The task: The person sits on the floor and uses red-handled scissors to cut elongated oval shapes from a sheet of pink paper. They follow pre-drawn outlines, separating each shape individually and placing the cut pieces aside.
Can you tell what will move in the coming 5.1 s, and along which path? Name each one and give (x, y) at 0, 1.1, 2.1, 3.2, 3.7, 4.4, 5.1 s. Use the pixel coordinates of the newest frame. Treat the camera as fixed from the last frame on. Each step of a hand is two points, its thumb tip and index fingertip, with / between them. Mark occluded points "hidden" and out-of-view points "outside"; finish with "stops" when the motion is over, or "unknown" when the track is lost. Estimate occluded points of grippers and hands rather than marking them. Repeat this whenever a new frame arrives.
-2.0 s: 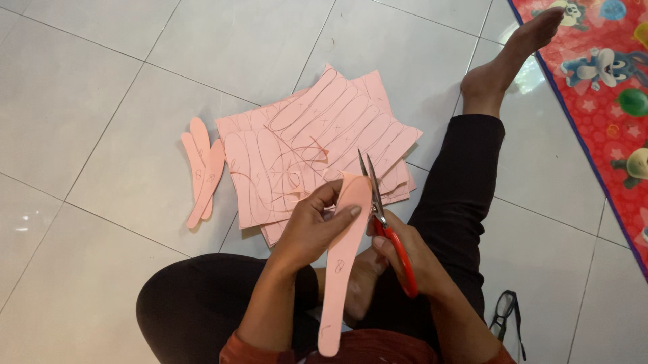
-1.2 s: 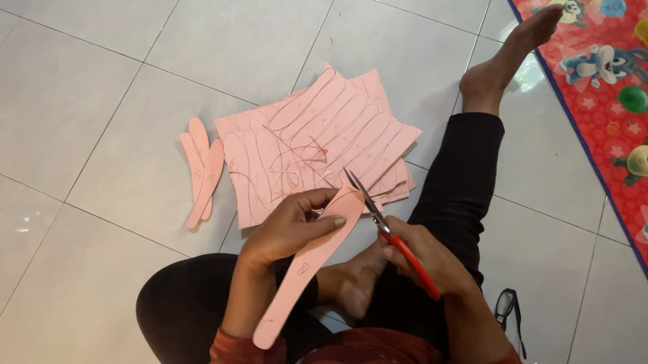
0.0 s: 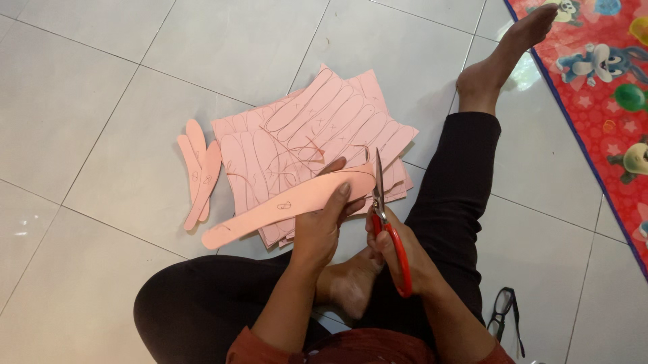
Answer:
red-handled scissors: (384, 217) (377, 220) (376, 226) (374, 224) (376, 222) (376, 217) (383, 193)
elongated pink paper cutout: (286, 205) (281, 156) (282, 143) (299, 140) (314, 143) (325, 147) (204, 166)
left hand: (345, 185)/(342, 163) (352, 187)/(336, 178) (343, 193)/(326, 174) (349, 187)/(338, 171) (356, 194)/(349, 175) (344, 188)/(348, 181) (348, 181)/(329, 156)
right hand: (384, 229)/(366, 230) (377, 236)/(360, 229) (371, 238)/(375, 244) (368, 237)/(370, 243) (371, 233)/(371, 240) (371, 227)/(367, 228) (364, 192)/(378, 206)

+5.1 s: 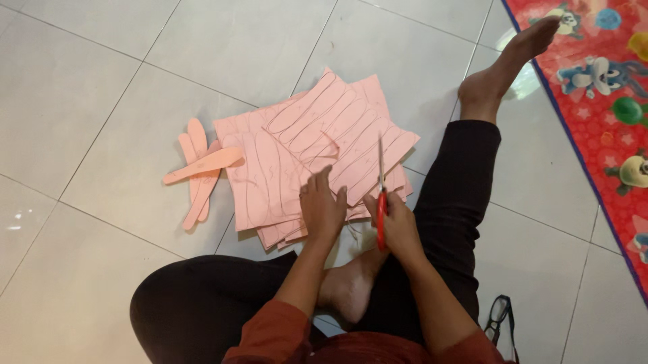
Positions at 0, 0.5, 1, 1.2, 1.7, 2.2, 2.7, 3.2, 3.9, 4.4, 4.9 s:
red-handled scissors: (382, 197) (391, 169) (452, 160) (453, 157) (437, 182) (371, 222) (376, 225) (376, 224) (373, 220) (384, 219) (382, 218)
pink paper sheet with oval outlines: (341, 135) (350, 134) (334, 130) (341, 131) (289, 94) (339, 96) (343, 99) (344, 100) (337, 98) (358, 106) (358, 104)
left hand: (348, 184)/(329, 159) (320, 195)/(321, 173) (224, 171)/(250, 149) (247, 174)/(275, 164) (271, 163)/(265, 149) (283, 186)/(273, 162) (284, 186)/(276, 163) (285, 185)/(277, 165) (283, 184)/(272, 164) (292, 191)/(287, 169) (296, 191)/(290, 173)
right hand: (363, 195)/(376, 210) (365, 158)/(395, 150) (406, 166)/(425, 161) (415, 166)/(434, 158) (426, 178)/(420, 174) (364, 233)/(350, 219) (370, 237)/(355, 224) (373, 236)/(358, 229) (366, 230)/(367, 239) (377, 229)/(374, 238) (375, 228)/(372, 236)

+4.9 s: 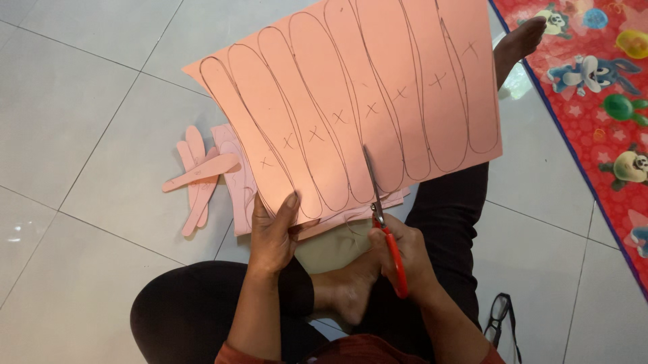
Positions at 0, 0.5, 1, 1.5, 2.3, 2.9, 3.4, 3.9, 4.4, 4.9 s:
red-handled scissors: (381, 220) (379, 222) (386, 223) (389, 227) (384, 227) (390, 224) (389, 221) (392, 219) (396, 217) (391, 222)
pink paper sheet with oval outlines: (352, 108) (341, 123) (352, 129) (360, 129) (341, 127) (364, 133) (365, 131) (368, 128) (374, 135) (363, 149)
left hand: (294, 196)/(288, 179) (284, 196)/(277, 174) (293, 200)/(288, 175) (294, 203)/(287, 176) (279, 201)/(277, 181) (296, 202)/(294, 180) (299, 198)/(295, 176) (295, 195)/(294, 171) (300, 197)/(301, 174) (297, 195)/(296, 171)
right hand: (374, 231)/(371, 239) (373, 232)/(372, 242) (378, 231)/(373, 237) (386, 237)/(370, 241) (391, 243)/(370, 248) (383, 230)/(373, 242) (379, 230)/(372, 236) (381, 224)/(377, 241) (385, 231)/(387, 247) (379, 228)/(380, 236)

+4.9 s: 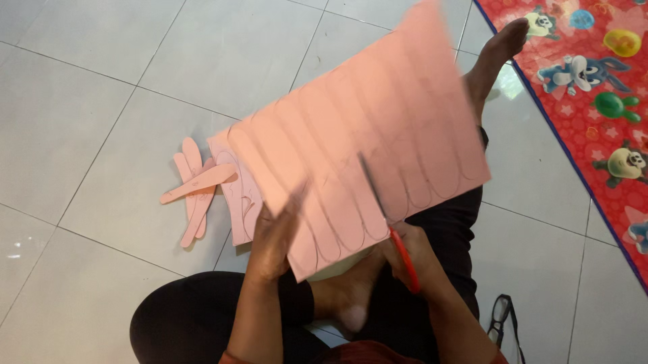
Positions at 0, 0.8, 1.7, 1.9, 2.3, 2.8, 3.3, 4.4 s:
red-handled scissors: (390, 226) (391, 221) (388, 220) (388, 221) (390, 211) (389, 211) (392, 203) (384, 185)
pink paper sheet with oval outlines: (359, 155) (364, 176) (363, 172) (364, 172) (370, 184) (366, 183) (373, 190) (327, 216)
left hand: (295, 202)/(294, 178) (305, 207)/(310, 190) (304, 204)/(309, 187) (302, 205)/(307, 187) (308, 211)/(316, 199) (305, 211)/(312, 196) (308, 217)/(316, 203) (309, 220)/(313, 202)
right hand: (379, 233)/(380, 241) (393, 229)/(382, 243) (382, 225)/(379, 245) (383, 227)/(378, 245) (387, 216)/(378, 225) (383, 217)/(382, 238) (387, 206)/(381, 223) (381, 184)/(380, 211)

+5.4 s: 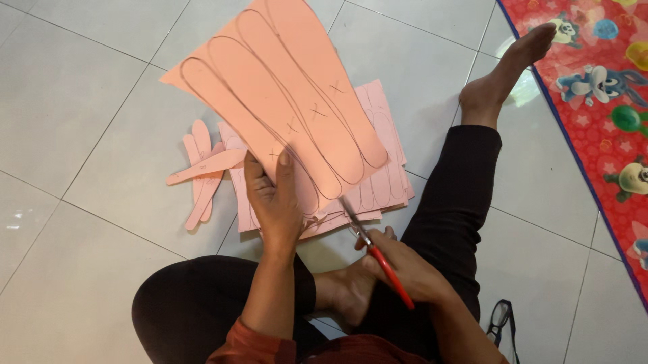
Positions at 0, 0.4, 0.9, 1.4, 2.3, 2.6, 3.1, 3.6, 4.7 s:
red-handled scissors: (369, 245) (370, 237) (371, 239) (373, 239) (368, 213) (371, 221) (371, 227) (374, 222) (377, 222)
pink paper sheet with oval outlines: (289, 106) (314, 114) (319, 116) (316, 112) (322, 98) (329, 108) (323, 110) (339, 125) (348, 135)
left hand: (283, 153)/(277, 139) (303, 158)/(295, 140) (308, 159)/(300, 140) (305, 157)/(298, 137) (322, 153)/(313, 136) (328, 163)/(317, 143) (322, 170)/(313, 152) (334, 179)/(327, 159) (335, 182)/(336, 166)
right hand: (363, 263)/(361, 247) (365, 256)/(359, 242) (368, 251)/(368, 257) (367, 249)/(372, 259) (362, 218)/(360, 232) (363, 229)/(363, 240) (368, 234)/(359, 244) (366, 229)/(358, 234) (369, 228)/(367, 245)

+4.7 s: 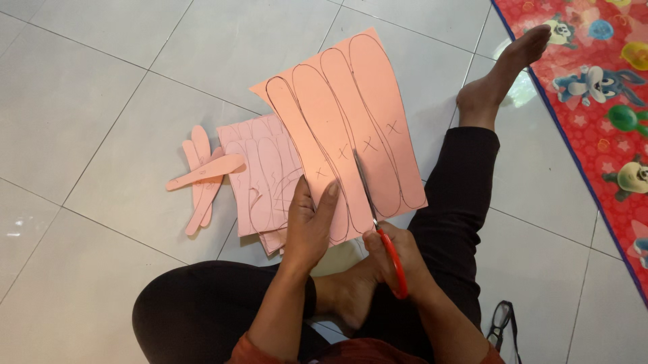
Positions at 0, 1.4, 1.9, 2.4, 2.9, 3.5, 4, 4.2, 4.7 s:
pink paper sheet with oval outlines: (346, 139) (344, 168) (333, 173) (349, 188) (349, 188) (352, 203) (350, 204) (348, 218) (337, 234)
left hand: (334, 186)/(335, 169) (334, 188)/(335, 178) (324, 174)/(321, 165) (343, 186)/(339, 181) (343, 187)/(342, 183) (352, 199)/(352, 196) (346, 188)/(346, 184) (347, 190)/(347, 188) (347, 200)/(351, 197)

